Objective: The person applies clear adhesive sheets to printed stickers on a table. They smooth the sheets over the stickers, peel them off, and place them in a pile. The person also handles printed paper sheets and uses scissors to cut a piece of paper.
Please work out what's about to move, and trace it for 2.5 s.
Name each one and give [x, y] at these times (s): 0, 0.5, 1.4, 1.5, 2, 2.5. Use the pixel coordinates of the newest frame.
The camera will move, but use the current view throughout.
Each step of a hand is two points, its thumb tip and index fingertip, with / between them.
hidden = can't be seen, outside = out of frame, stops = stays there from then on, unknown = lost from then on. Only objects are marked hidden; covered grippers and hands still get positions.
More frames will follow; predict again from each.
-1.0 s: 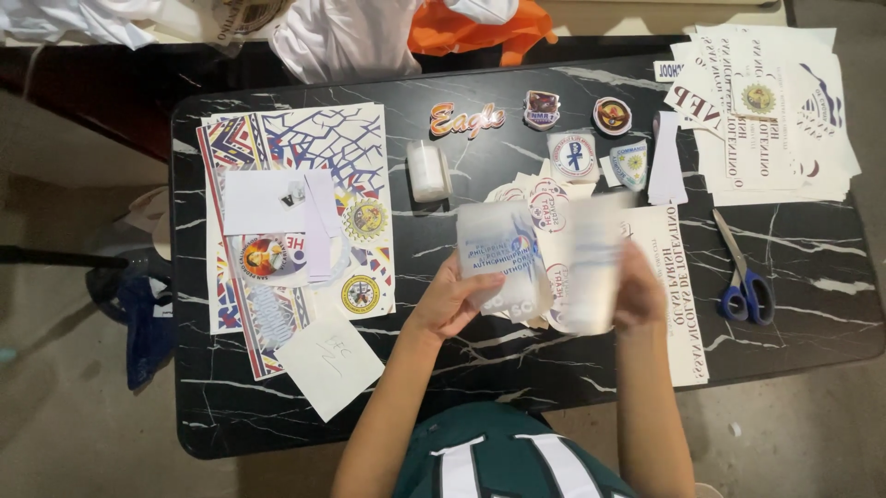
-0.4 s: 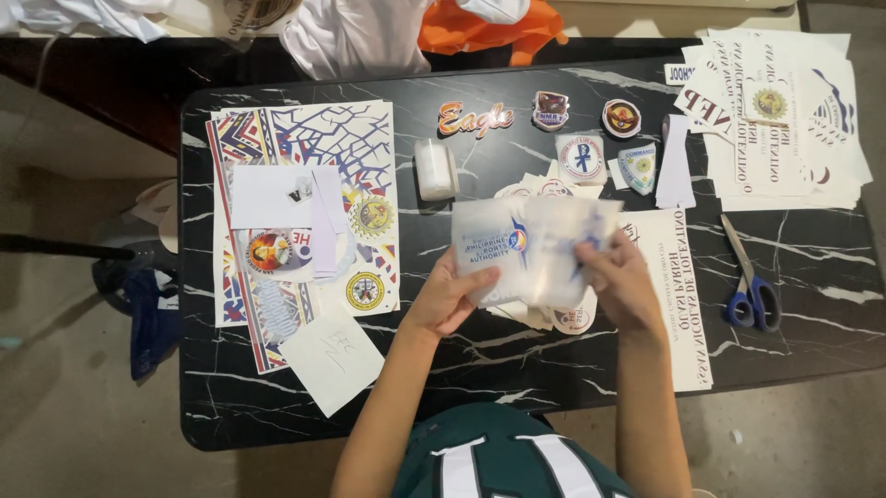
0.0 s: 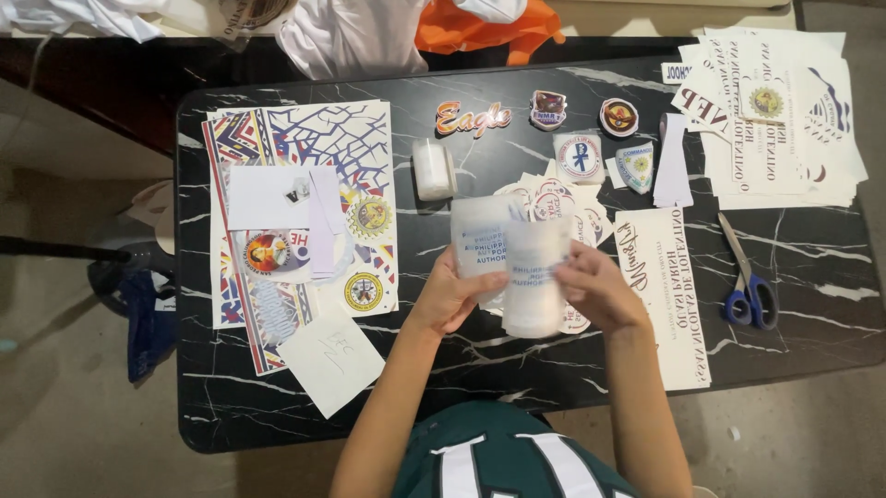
stack of translucent printed sheets: [487, 243] [487, 246] [482, 238] [478, 237] [479, 227] [472, 223]
translucent sheet with blue text and logo: [536, 277] [533, 272] [540, 276] [541, 276] [534, 272] [520, 267]
left hand: [500, 280]/[499, 243] [490, 270]/[493, 238] [465, 240]/[490, 230] [463, 240]/[487, 228] [466, 242]/[481, 223] [459, 240]/[474, 221]
right hand: [575, 271]/[550, 243] [548, 261]/[538, 238] [558, 267]/[555, 240] [556, 268]/[552, 239] [549, 273]/[553, 240] [521, 268]/[539, 239]

